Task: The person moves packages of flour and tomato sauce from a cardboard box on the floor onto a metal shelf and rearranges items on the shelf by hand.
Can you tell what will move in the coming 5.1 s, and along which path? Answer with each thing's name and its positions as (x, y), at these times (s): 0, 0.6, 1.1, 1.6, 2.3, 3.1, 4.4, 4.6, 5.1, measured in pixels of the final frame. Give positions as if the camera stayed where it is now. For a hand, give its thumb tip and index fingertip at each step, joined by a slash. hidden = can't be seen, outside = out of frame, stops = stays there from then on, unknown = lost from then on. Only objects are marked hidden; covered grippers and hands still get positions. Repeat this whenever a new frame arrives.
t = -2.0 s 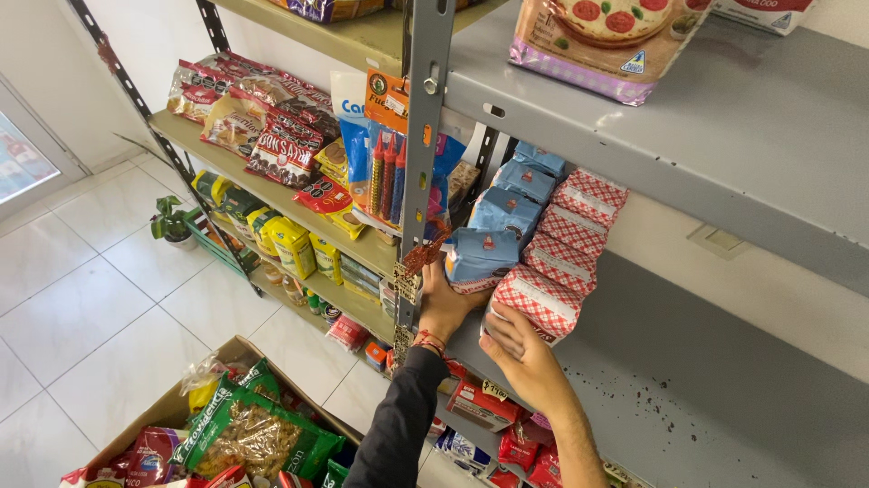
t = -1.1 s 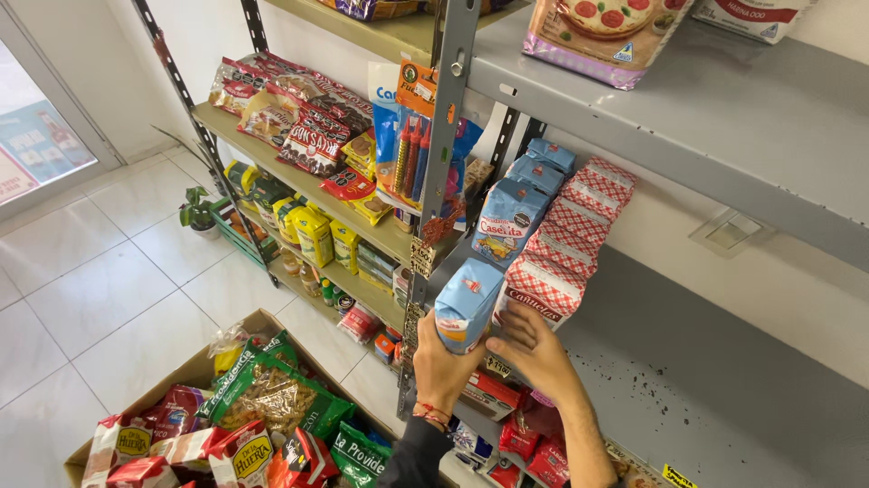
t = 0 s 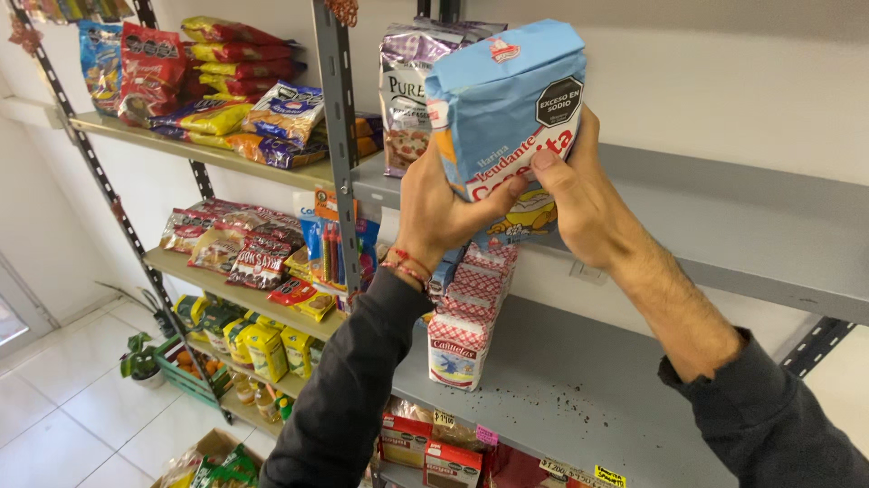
blue Caserita flour bag: (509, 129) (540, 115) (543, 95) (531, 92) (503, 121) stops
blue Caserita flour bag: (407, 275) (407, 275) (407, 275) (407, 275) (407, 275) (407, 275) (401, 318) (394, 333) (354, 389)
left hand: (519, 182)/(475, 144) (527, 145)/(491, 139) (524, 171)/(504, 186) (524, 172)/(503, 187) (535, 174)/(492, 190) (421, 311)/(406, 293) (427, 348)/(390, 331) (421, 363)/(382, 347) (395, 403)/(362, 385)
right hand: (541, 152)/(554, 96) (532, 157)/(587, 93) (535, 132)/(583, 97) (526, 127)/(567, 95) (513, 176)/(544, 149) (432, 341)/(443, 305) (438, 342)/(457, 307) (436, 342)/(454, 306) (397, 390)/(409, 327)

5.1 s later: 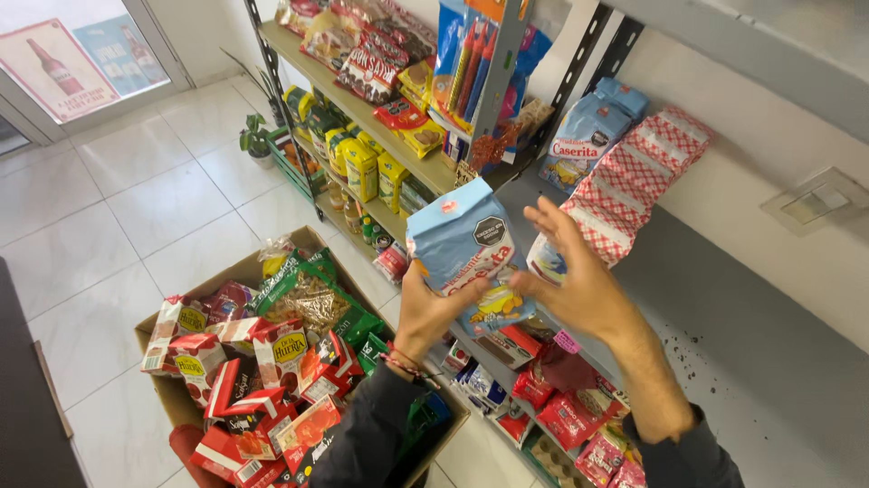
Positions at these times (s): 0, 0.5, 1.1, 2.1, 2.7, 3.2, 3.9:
blue Caserita flour bag: (468, 258) (647, 116) outside outside outside outside outside
left hand: (498, 280)/(464, 245) (682, 193)/(644, 101) outside (850, 7)/outside outside (653, 141)/(646, 143) (542, 185)/(551, 179)
right hand: (514, 275)/(544, 201) (751, 175)/outside outside outside outside (721, 161)/(734, 168) (567, 186)/(564, 182)

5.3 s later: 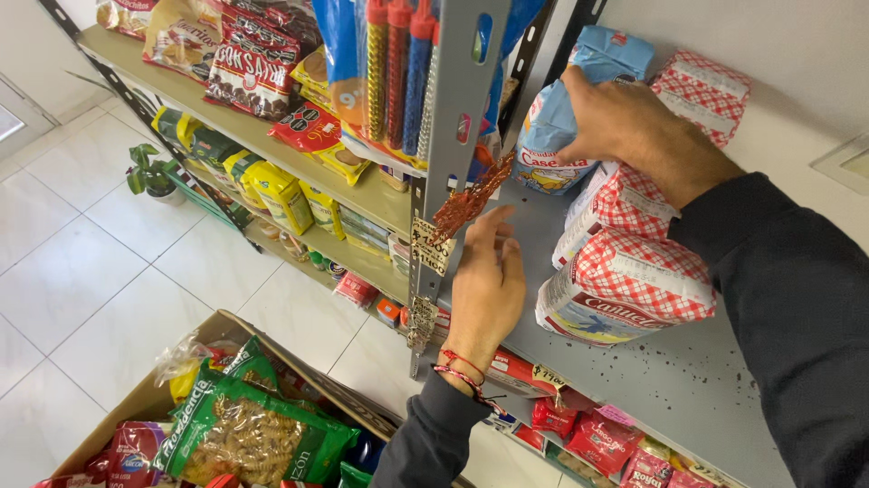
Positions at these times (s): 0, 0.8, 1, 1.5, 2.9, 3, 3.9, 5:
blue Caserita flour bag: (557, 142) (510, 220) (515, 259) (528, 398) hidden outside hidden hidden
left hand: (509, 247)/(512, 213) (540, 294)/(466, 238) (540, 292)/(464, 245) (545, 403)/(478, 341) unknown
right hand: (559, 166)/(572, 86) (541, 204)/(501, 211) (539, 234)/(495, 252) (561, 329)/(517, 361) unknown

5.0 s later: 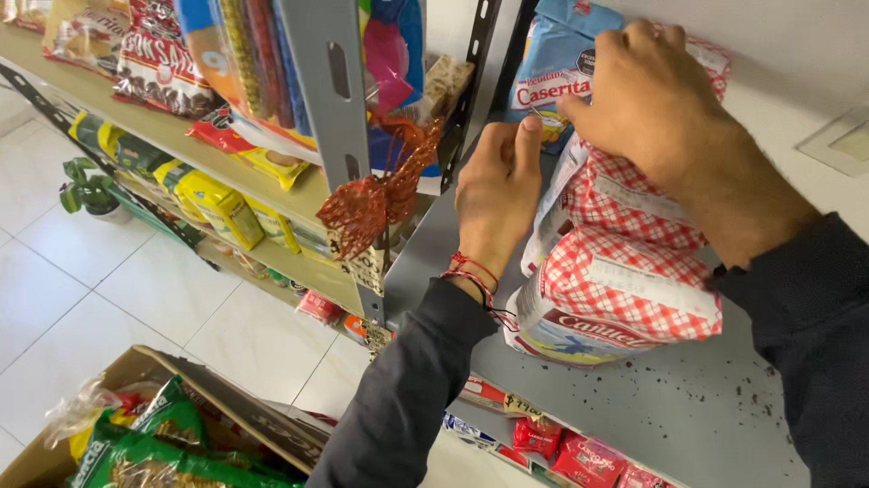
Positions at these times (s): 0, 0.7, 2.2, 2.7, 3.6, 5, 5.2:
blue Caserita flour bag: (561, 75) (550, 89) (521, 225) (504, 264) hidden hidden hidden
left hand: (531, 120)/(529, 151) (513, 156)/(504, 149) (535, 271)/(470, 222) (524, 299)/(447, 244) unknown
right hand: (566, 93)/(615, 50) (553, 107)/(590, 38) (569, 204)/(499, 171) (542, 247)/(493, 218) unknown

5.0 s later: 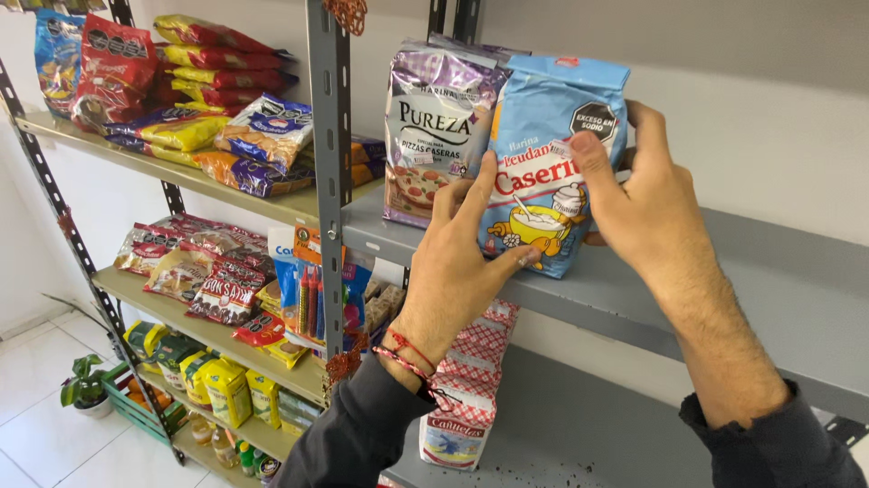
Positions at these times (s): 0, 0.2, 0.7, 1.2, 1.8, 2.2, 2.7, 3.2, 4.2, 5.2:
red checkered Cañuelas flour bag: (454, 434) (454, 434) (454, 434) (454, 434) (454, 434) (454, 434) (454, 434) (454, 434) (447, 483) (733, 235)
left hand: (536, 250)/(488, 150) (535, 251)/(481, 151) (504, 357)/(504, 331) outside outside outside outside (419, 487)/(385, 459) outside/(420, 480) (728, 215)/(633, 215)
right hand: (578, 132)/(608, 108) (578, 141)/(612, 116) (573, 384)/(573, 332) outside/(421, 482) outside outside outside outside/(485, 469) outside/(484, 472) (687, 269)/(739, 222)

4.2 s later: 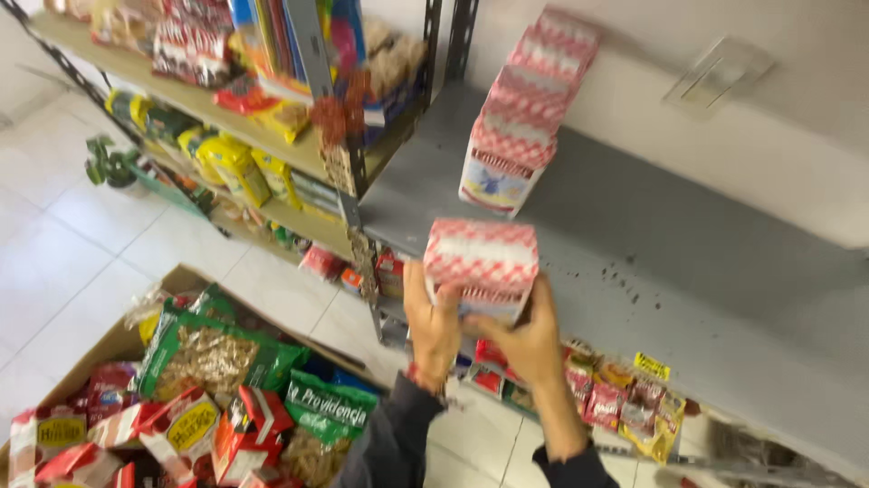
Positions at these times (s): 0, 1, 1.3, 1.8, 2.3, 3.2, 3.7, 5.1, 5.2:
red checkered Cañuelas flour bag: (479, 271) hidden outside outside outside hidden hidden hidden hidden
red checkered Cañuelas flour bag: (504, 165) (504, 165) (504, 165) (504, 165) (504, 165) (504, 165) (504, 165) (483, 235) (485, 265)
right hand: (467, 322)/(520, 263) outside outside outside outside outside (707, 262)/(696, 205) (486, 250)/(523, 214) (486, 278)/(524, 230)

